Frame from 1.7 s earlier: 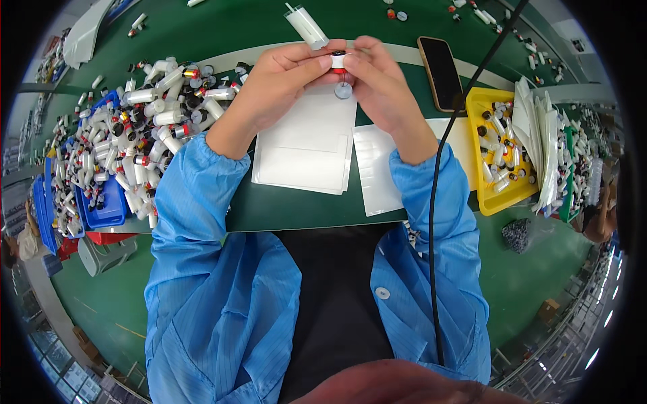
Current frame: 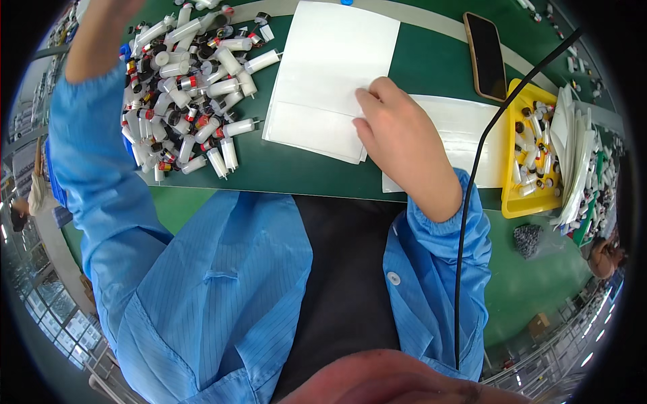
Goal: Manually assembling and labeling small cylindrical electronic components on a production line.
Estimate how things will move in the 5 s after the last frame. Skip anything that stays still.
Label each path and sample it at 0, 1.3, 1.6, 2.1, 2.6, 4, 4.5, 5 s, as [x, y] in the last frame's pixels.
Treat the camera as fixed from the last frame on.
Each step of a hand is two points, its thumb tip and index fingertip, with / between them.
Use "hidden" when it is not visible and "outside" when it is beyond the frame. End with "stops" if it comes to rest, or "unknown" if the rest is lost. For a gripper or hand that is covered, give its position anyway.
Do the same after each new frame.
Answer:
white cylindrical component with red and black wired parts: hidden outside outside [348, 9] [347, 12] hidden hidden hidden
small white label: hidden hidden hidden [386, 20] [372, 28] hidden hidden hidden
right hand: [373, 117]/[374, 115] [359, 32]/[395, 5] [362, 38]/[391, 11] [403, 26]/[398, 20] [388, 27]/[390, 23] [348, 52]/[367, 61] [349, 52]/[365, 56] [367, 47]/[379, 55]

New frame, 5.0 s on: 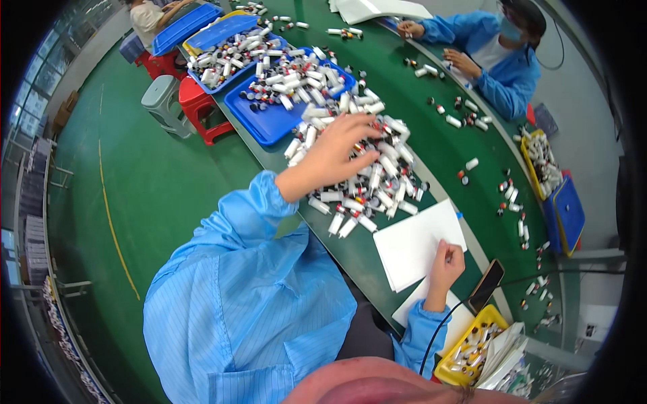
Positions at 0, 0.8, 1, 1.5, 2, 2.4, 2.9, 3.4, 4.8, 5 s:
blue plastic tray with tape patches: [220, 32] [227, 32] [232, 29] [233, 23] [227, 16] [276, 73] [285, 87] stops
large bunch of white cylindrical components: [364, 162] [364, 162] [364, 162] [364, 162] [364, 162] [364, 162] [364, 162] [359, 158] [412, 102] [364, 67]
left hand: [373, 155]/[375, 136] [208, 44]/[191, 49] [208, 38]/[203, 40] [203, 36]/[201, 32] [185, 47]/[185, 44] [199, 101]/[199, 98] [215, 79]/[211, 71] [333, 202]/[333, 130] [397, 122]/[397, 47] [352, 62]/outside
right hand: [443, 243]/[444, 251] [452, 263]/[450, 270] [456, 265]/[455, 271] [455, 273]/[452, 279] [480, 262]/[475, 263] [488, 256]/[483, 257] [468, 205]/[474, 192] [392, 114]/[397, 117] [442, 74]/[428, 68] [386, 16]/[374, 11]

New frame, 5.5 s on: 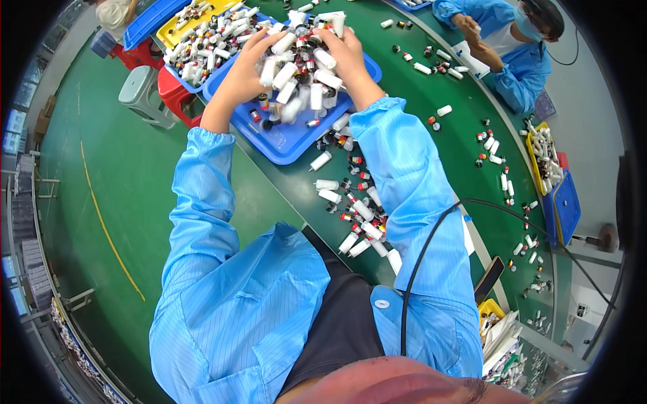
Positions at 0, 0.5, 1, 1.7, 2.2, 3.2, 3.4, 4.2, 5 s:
blue plastic tray with tape patches: [291, 93] [291, 93] [288, 95] [240, 106] [219, 126] [281, 153] [322, 140] [258, 124] [290, 124]
large bunch of white cylindrical components: [296, 66] [285, 80] [292, 78] hidden hidden hidden hidden hidden hidden
handful of white cylindrical components: hidden hidden hidden [360, 138] [340, 142] [259, 110] [258, 104] hidden hidden
left hand: [281, 75]/[286, 34] [226, 98]/[213, 73] [244, 124]/[243, 112] [179, 155]/[186, 123] [167, 188]/[172, 156] [250, 170]/[256, 136] [254, 169]/[262, 142] [194, 170]/[201, 139] [219, 166]/[230, 136]
right hand: [315, 32]/[319, 31] [306, 37]/[327, 24] [353, 36]/[344, 43] [347, 115]/[364, 82] [341, 160]/[347, 126] [278, 85]/[270, 63] [266, 133]/[254, 122] [347, 194]/[347, 139] [358, 195]/[349, 176]

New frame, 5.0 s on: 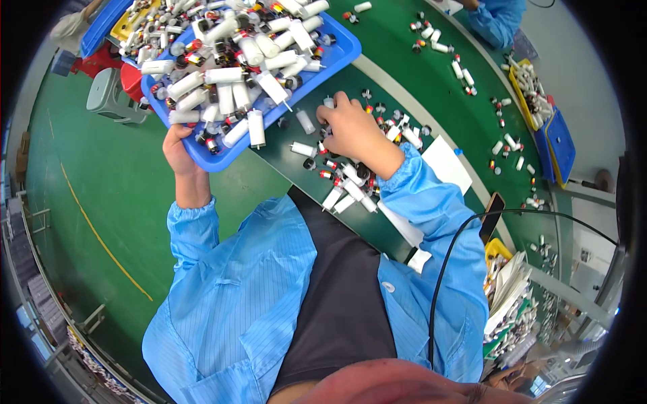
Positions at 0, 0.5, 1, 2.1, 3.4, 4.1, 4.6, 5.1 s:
blue plastic tray with tape patches: [246, 73] [258, 78] [273, 99] [252, 88] [288, 106] [296, 99] [230, 109] [177, 115]
handful of white cylindrical components: [334, 123] [379, 47] [297, 65] hidden hidden hidden hidden hidden
handful of white cylindrical components: [351, 184] [351, 184] [351, 184] [350, 142] [237, 75] hidden hidden hidden
handful of white cylindrical components: hidden hidden hidden hidden hidden hidden [312, 139] [300, 123]
left hand: [182, 134]/[190, 101] [202, 135]/[207, 106] [197, 145]/[208, 116] [188, 145]/[195, 116] [238, 134]/[243, 95] [224, 138]/[231, 106] [170, 175]/[178, 142] [143, 194]/[137, 161]
right hand: [335, 140]/[322, 120] [381, 50]/[383, 24] [316, 46]/outside [352, 148]/[354, 117] [258, 67]/[236, 55] [216, 15]/[222, 2] [385, 64]/[394, 48] [271, 142]/[278, 88]

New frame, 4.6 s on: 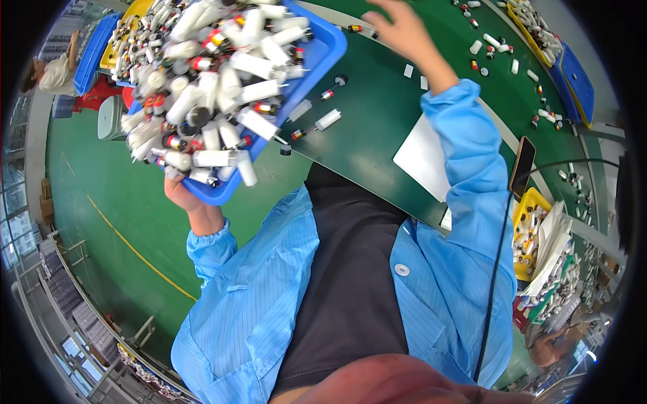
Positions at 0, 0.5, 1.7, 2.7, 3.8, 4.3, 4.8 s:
blue plastic tray with tape patches: [228, 93] [179, 110] [344, 89] [301, 71] [335, 72] [343, 80] [326, 79]
handful of white cylindrical components: [318, 106] [302, 91] [500, 48] [425, 64] hidden hidden hidden
left hand: [181, 167]/[183, 135] [159, 190]/[149, 161] [291, 144]/[292, 114] [257, 122]/[271, 98] [289, 121]/[296, 93] [298, 129]/[302, 111] [206, 101]/[194, 91]
right hand: [373, 16]/outside [277, 116]/[274, 64] [480, 44]/[483, 21] [399, 64]/[400, 42] [482, 137]/[481, 115] [419, 102]/[407, 88] [402, 87]/[392, 76]

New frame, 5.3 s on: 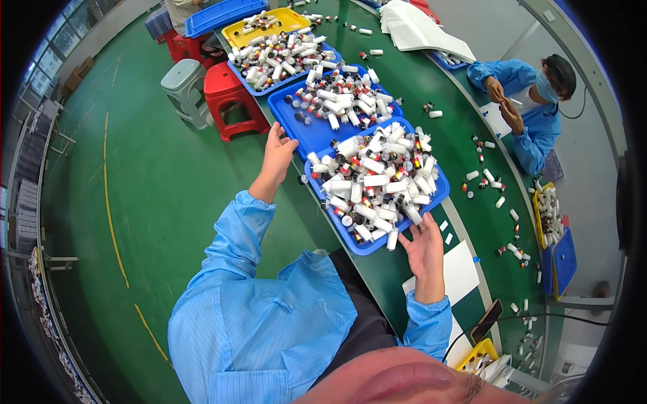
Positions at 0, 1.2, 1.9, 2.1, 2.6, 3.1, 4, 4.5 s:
left hand: [294, 140]/[275, 123] [285, 113]/[284, 108] [290, 113]/[292, 107] [293, 116]/[293, 111] [285, 127]/[278, 114] [281, 124]/[258, 106] [381, 72]/[388, 62] [461, 111]/[458, 94]
right hand: [426, 213]/[419, 201] [430, 228]/[423, 219] [410, 235]/[411, 223] [408, 236]/[413, 224] [408, 233]/[412, 220] [408, 230]/[411, 216] [397, 231]/[403, 213] [507, 244]/[518, 245]

